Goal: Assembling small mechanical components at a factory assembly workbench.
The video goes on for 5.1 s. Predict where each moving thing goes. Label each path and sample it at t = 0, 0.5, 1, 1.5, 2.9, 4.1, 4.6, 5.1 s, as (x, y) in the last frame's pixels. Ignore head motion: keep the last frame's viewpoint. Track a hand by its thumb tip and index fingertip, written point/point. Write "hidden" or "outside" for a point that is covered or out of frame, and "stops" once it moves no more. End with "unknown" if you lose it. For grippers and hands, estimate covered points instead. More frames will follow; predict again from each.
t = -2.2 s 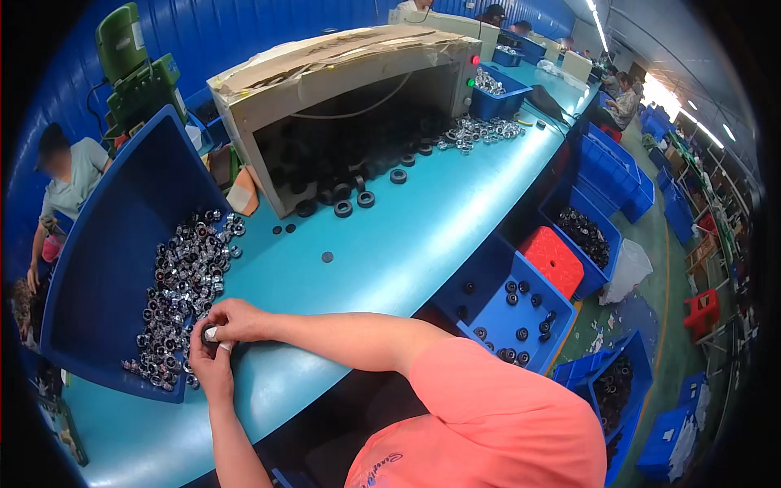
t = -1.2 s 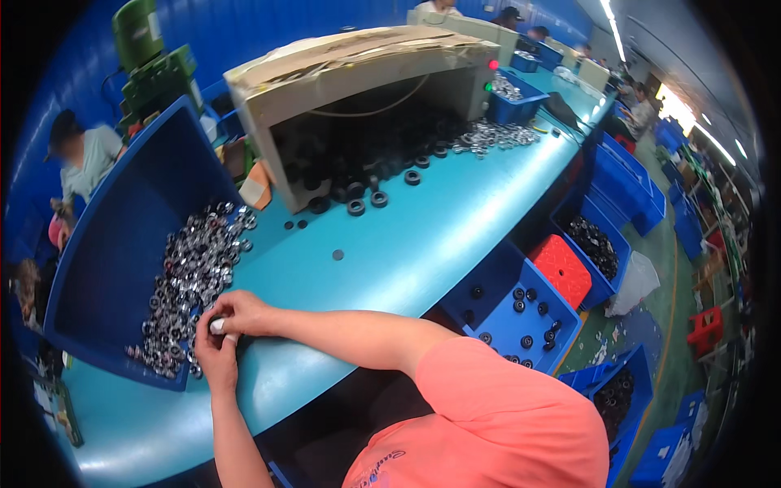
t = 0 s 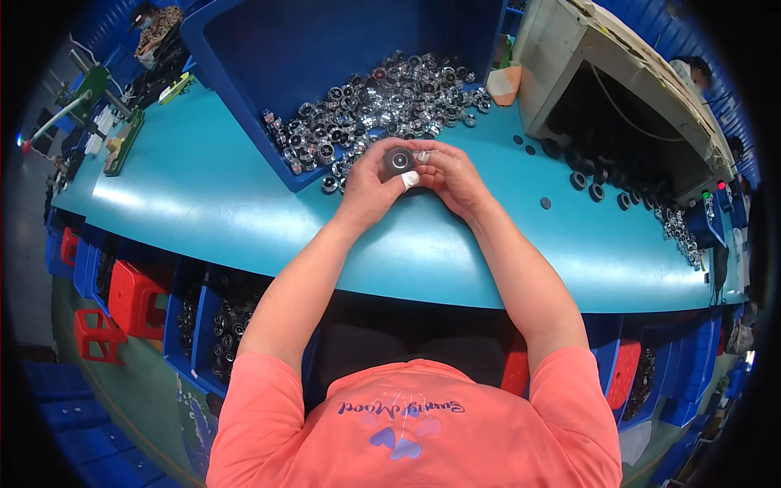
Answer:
black toy wheel with chrome hub: (399, 161) (385, 180) hidden hidden hidden hidden hidden hidden
black rubber tire: (578, 181) (577, 180) (575, 179) (394, 169) (406, 168) (406, 164) (392, 163) (385, 163)
chrome wheel hub: hidden hidden hidden hidden (438, 146) (412, 162) (393, 165) hidden
left hand: (416, 177)/(410, 146) (410, 193)/(387, 167) (249, 343)/(240, 320) (374, 145)/(410, 143) (420, 189)/(412, 154) (390, 158)/(408, 145) (388, 158)/(398, 151) (383, 158)/(390, 154)
right hand: (421, 155)/(406, 147) (578, 166)/(584, 159) (564, 180)/(578, 169) (399, 190)/(402, 148) (440, 151)/(435, 134) (407, 172)/(412, 148) (403, 175)/(398, 156) (395, 168)/(395, 159)

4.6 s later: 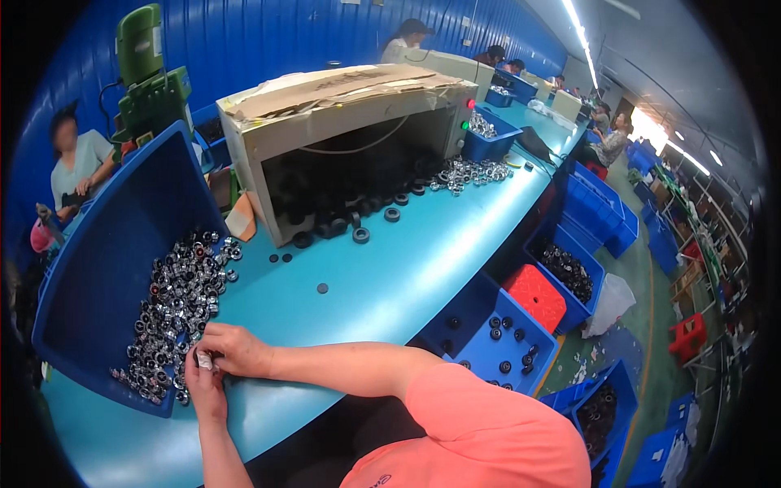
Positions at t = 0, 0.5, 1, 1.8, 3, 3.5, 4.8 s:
left hand: (199, 355)/(202, 342) (197, 356)/(200, 349) (195, 354)/(197, 340) (195, 353)/(201, 347) (209, 360)/(195, 337) (219, 362)/(202, 337) (228, 357)/(206, 340)
right hand: (215, 360)/(200, 351) (209, 358)/(205, 350) (207, 353)/(209, 350) (203, 351)/(209, 354) (203, 347)/(209, 350) (208, 352)/(211, 343) (216, 348)/(210, 345)

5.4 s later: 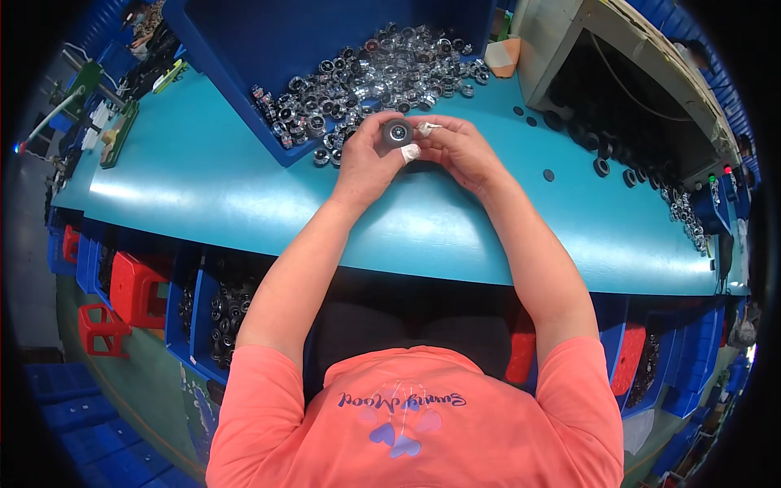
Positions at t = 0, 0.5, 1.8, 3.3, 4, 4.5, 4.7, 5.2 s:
black rubber tire: (553, 120) (553, 120) (553, 120) (538, 127) (409, 107) (408, 116) (401, 118) (392, 114)
left hand: (414, 151)/(400, 119) (394, 127)/(402, 126) (375, 123)/(410, 137) (352, 206)/(358, 194) (411, 134)/(404, 95) (419, 139)/(412, 101) (414, 137)/(404, 103) (378, 102)/(414, 110)
right hand: (422, 129)/(406, 123) (464, 103)/(457, 93) (406, 149)/(404, 123) (528, 134)/(542, 119) (414, 110)/(403, 97) (427, 105)/(412, 95) (425, 111)/(413, 95) (399, 141)/(400, 119)

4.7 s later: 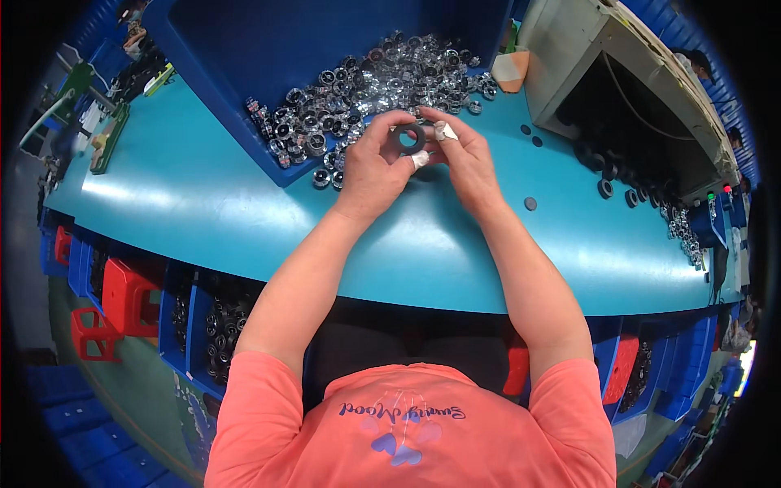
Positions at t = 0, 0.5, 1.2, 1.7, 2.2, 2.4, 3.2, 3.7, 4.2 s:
black rubber tire: (408, 138) (399, 137) (396, 135) (395, 130) (413, 142) (421, 153) (406, 136) (393, 133) (394, 136)
chrome wheel hub: hidden hidden hidden hidden (449, 110) (432, 112) (446, 121) (422, 130) (431, 126)
left hand: (421, 160)/(412, 122) (385, 123)/(423, 132) (371, 114)/(425, 126) (365, 115)/(418, 127) (386, 122)/(425, 150) (402, 136)/(438, 160) (377, 123)/(424, 129) (375, 129)/(410, 117) (368, 119)/(411, 118)
right hand: (433, 132)/(420, 113) (404, 160)/(404, 137) (390, 176)/(396, 153) (420, 142)/(424, 124) (432, 123)/(450, 103) (424, 125)/(441, 105) (436, 131)/(443, 109) (429, 146)/(425, 119) (431, 137)/(435, 115)

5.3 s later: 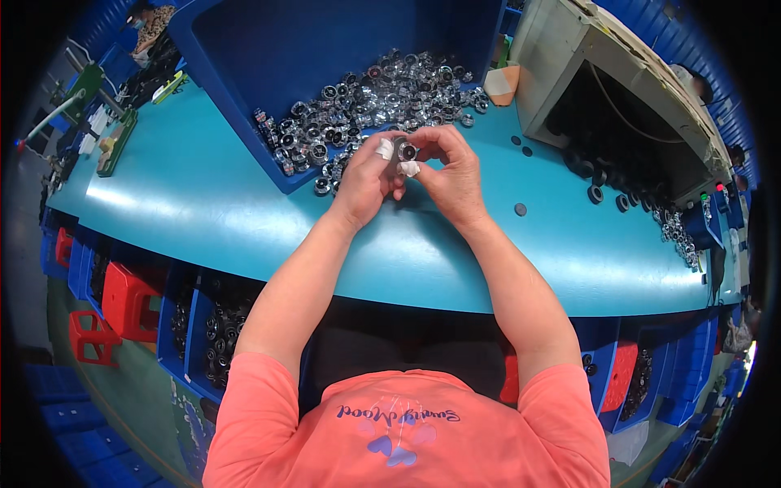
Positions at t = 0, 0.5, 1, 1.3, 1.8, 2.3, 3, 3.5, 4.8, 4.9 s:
black rubber tire: (399, 151) (409, 153) (386, 153) (378, 154) (385, 151) (386, 149) (383, 153) (403, 152) (389, 160) (333, 195)
chrome wheel hub: (408, 152) hidden hidden hidden hidden hidden (386, 151) (404, 151) (390, 159) (333, 195)
left hand: (388, 141)/(407, 139) (405, 156)/(411, 137) (395, 154)/(401, 147) (384, 149)/(391, 144) (388, 149)/(395, 144) (384, 151)/(386, 136) (394, 165)/(392, 134) (415, 169)/(407, 134) (400, 183)/(382, 154) (343, 216)/(326, 183)
right hand: (409, 165)/(413, 140) (417, 155)/(413, 141) (396, 152)/(397, 152) (390, 152)/(388, 151) (397, 146)/(396, 149) (397, 144)/(394, 147) (393, 148)/(389, 144) (420, 147)/(412, 143) (440, 152)/(436, 145) (494, 152)/(496, 140)

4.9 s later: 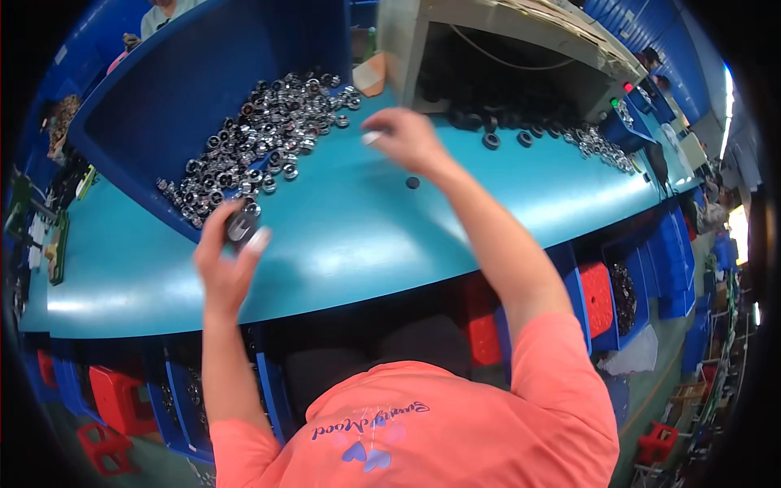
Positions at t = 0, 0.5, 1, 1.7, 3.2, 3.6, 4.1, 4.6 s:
black rubber tire: (472, 122) (466, 127) (333, 155) (280, 172) (281, 172) (284, 173) (294, 174) (298, 174)
chrome wheel hub: hidden hidden hidden hidden (321, 162) (317, 165) (312, 174) (303, 176)
left hand: (255, 242)/(234, 218) (212, 405)/(196, 381) (302, 189)/(307, 170) (279, 174)/(301, 148) (267, 164)/(295, 165) (270, 165)/(293, 164) (292, 169)/(303, 161) (292, 174)/(297, 166)
right hand: (376, 140)/(375, 129) (457, 140)/(468, 114) (341, 171)/(340, 107) (321, 163)/(315, 145) (323, 176)/(320, 150) (315, 182)/(313, 156) (314, 186)/(316, 167) (309, 178)/(312, 161)

